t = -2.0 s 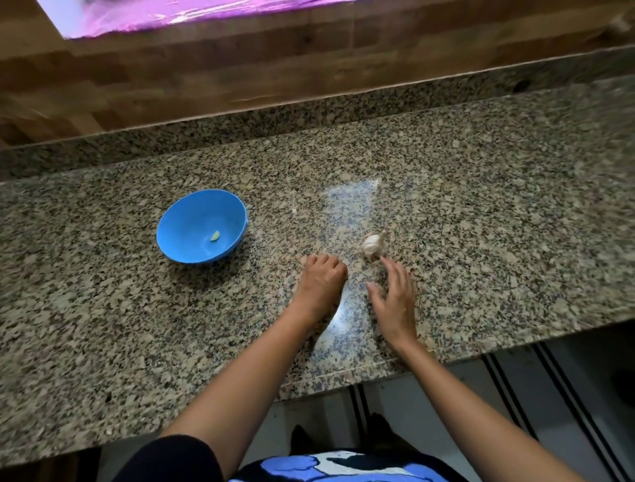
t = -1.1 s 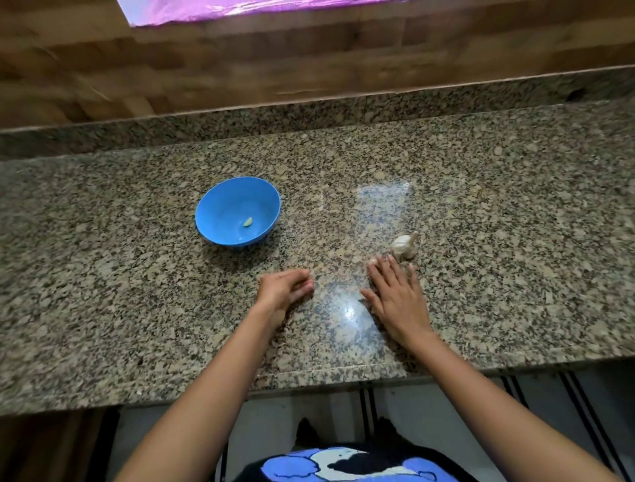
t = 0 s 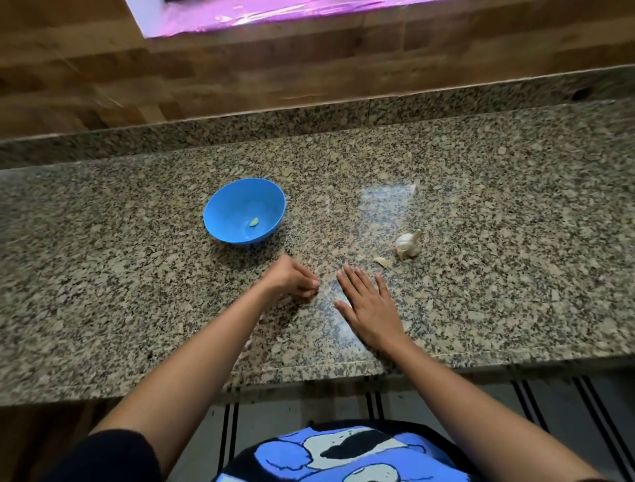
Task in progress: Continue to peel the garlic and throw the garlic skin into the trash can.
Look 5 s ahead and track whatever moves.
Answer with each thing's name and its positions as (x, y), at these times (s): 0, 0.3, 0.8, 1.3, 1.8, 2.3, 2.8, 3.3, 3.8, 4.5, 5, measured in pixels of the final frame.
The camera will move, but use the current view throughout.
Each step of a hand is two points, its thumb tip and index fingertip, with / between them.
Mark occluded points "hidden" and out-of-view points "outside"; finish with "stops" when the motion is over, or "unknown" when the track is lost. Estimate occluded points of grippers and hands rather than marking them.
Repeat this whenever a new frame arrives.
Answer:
small garlic clove: hidden hidden (324, 292) (331, 278) (328, 286) (333, 283) (335, 277) (335, 277) (339, 287) (333, 269) (340, 288)
left hand: (316, 286)/(316, 285) (317, 288)/(316, 289) (320, 292)/(320, 293) (326, 275)/(330, 276) (326, 280)/(329, 281) (329, 284)/(328, 295) (331, 275)/(333, 280) (327, 275)/(331, 273) (335, 284)/(340, 285) (330, 270)/(333, 274) (342, 289)/(337, 284)
right hand: (336, 298)/(339, 266) (335, 299)/(340, 267) (337, 287)/(331, 270) (333, 281)/(332, 272) (329, 288)/(321, 290) (336, 279)/(330, 281) (333, 284)/(331, 291) (338, 279)/(333, 282) (341, 285)/(336, 287) (339, 289)/(335, 291) (343, 290)/(338, 293)

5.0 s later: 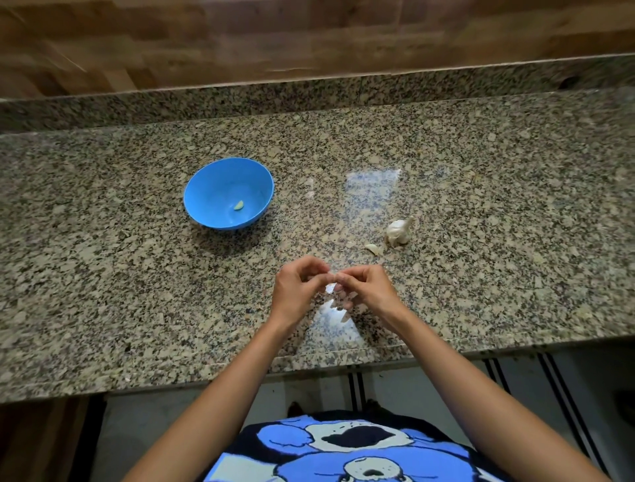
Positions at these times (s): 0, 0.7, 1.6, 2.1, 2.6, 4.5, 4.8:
small garlic clove: (332, 275) (258, 262) hidden hidden hidden hidden hidden
bits of garlic skin: (336, 283) (346, 287) hidden hidden hidden outside outside
left hand: (334, 277)/(329, 271) (254, 261)/(253, 256) (354, 285)/(354, 259) (274, 325)/(286, 312) (268, 291)/(272, 284) outside outside
right hand: (335, 278)/(330, 281) (348, 281)/(345, 278) (373, 297)/(371, 296) (323, 293)/(320, 292) (328, 280)/(323, 286) outside outside

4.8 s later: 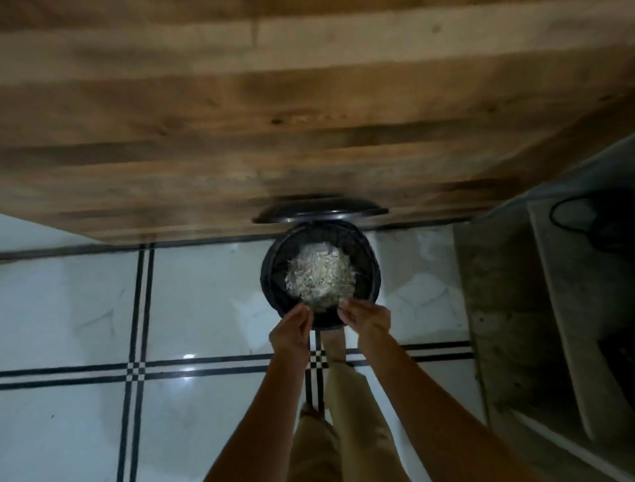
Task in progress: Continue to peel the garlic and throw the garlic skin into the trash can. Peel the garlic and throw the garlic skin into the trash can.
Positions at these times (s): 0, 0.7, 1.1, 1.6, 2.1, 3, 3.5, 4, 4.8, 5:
left hand: (309, 318)/(307, 307) (312, 310)/(319, 298) outside unknown
right hand: (348, 310)/(348, 301) (341, 296)/(337, 292) outside unknown

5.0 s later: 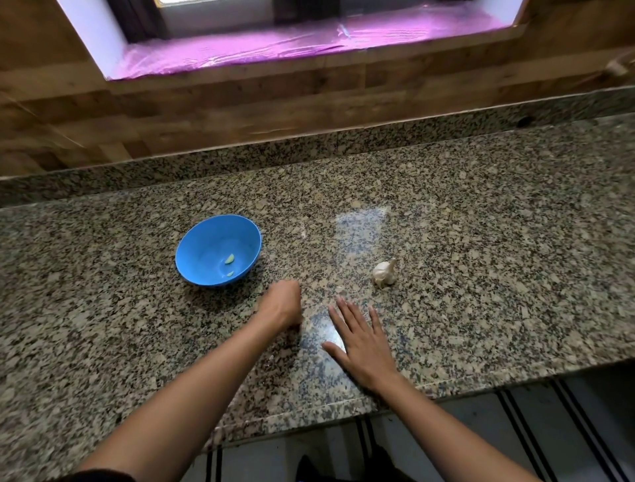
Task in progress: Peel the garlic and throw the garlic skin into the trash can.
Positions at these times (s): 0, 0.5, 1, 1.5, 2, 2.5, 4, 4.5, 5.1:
larger garlic clove: hidden hidden hidden (312, 303) (318, 305) (315, 302) (322, 304) (324, 312) (318, 310)
left hand: (292, 305)/(294, 306) (305, 309)/(306, 314) (307, 313)/(306, 318) (308, 303)/(311, 303) (313, 299)/(311, 316) (298, 298)/(303, 305) (320, 312)/(316, 304) (320, 315)/(321, 311) (313, 314)/(316, 306)
right hand: (322, 337)/(333, 301) (323, 339)/(334, 312) (323, 325)/(325, 296) (312, 311)/(311, 321) (320, 309)/(318, 315) (317, 306)/(313, 314) (324, 305)/(323, 302) (328, 314)/(325, 303) (331, 314)/(329, 311)

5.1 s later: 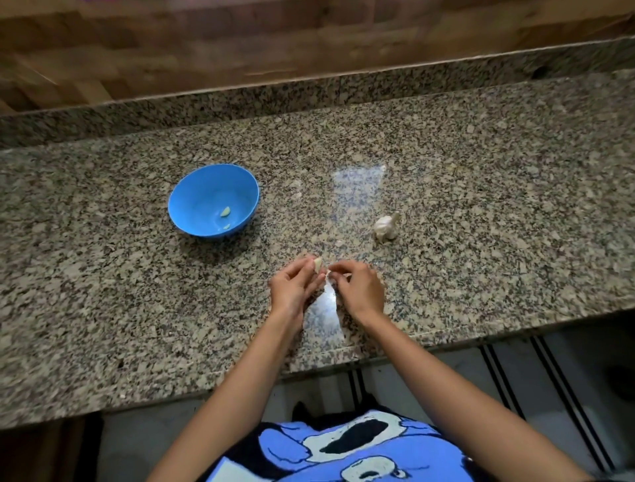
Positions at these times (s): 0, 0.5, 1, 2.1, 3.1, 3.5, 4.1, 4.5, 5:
larger garlic clove: (319, 263) (326, 266) (326, 265) (326, 269) (327, 261) (330, 262) (331, 267) (327, 273) (331, 276)
left hand: (314, 266)/(316, 259) (331, 272)/(328, 263) (324, 270)/(322, 258) (323, 274)/(326, 266) (324, 260)/(317, 276) (325, 263)/(326, 279) (330, 266)/(335, 283) (319, 273)/(321, 284) (329, 276)/(329, 268)
right hand: (331, 268)/(329, 265) (329, 267)/(327, 265) (329, 264)/(328, 262) (329, 266)/(318, 275) (329, 265)/(325, 269) (329, 264)/(332, 280) (332, 267)/(326, 274) (331, 274)/(327, 273) (331, 278)/(326, 284)

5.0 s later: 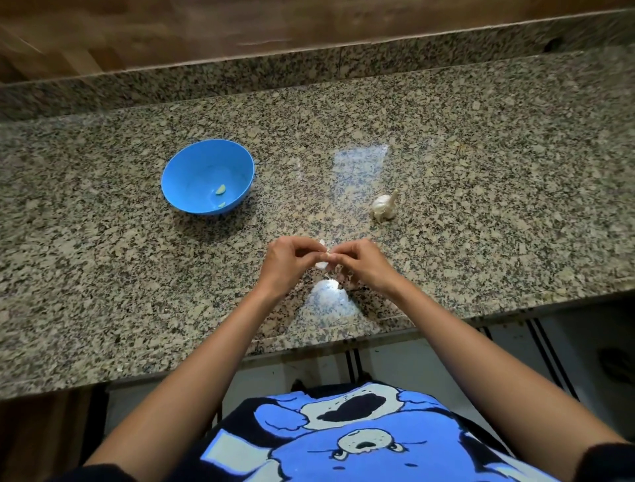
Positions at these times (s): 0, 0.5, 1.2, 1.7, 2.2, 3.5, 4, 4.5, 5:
larger garlic clove: (327, 254) (323, 253) (329, 244) (321, 245) (323, 244) (322, 248) (326, 251) (309, 247) (271, 256)
left hand: (325, 255)/(326, 247) (320, 254)/(324, 254) (329, 250)/(325, 244) (317, 248)/(320, 243) (322, 249)/(320, 243) (320, 258)/(319, 244) (324, 254)/(321, 245) (304, 252)/(302, 236) (334, 249)/(310, 222)
right hand: (327, 256)/(322, 263) (331, 248)/(329, 255) (331, 243)/(327, 241) (336, 241)/(332, 252) (324, 249)/(324, 235) (329, 251)/(323, 254) (329, 254)/(328, 247) (332, 260)/(329, 253) (380, 259)/(379, 256)

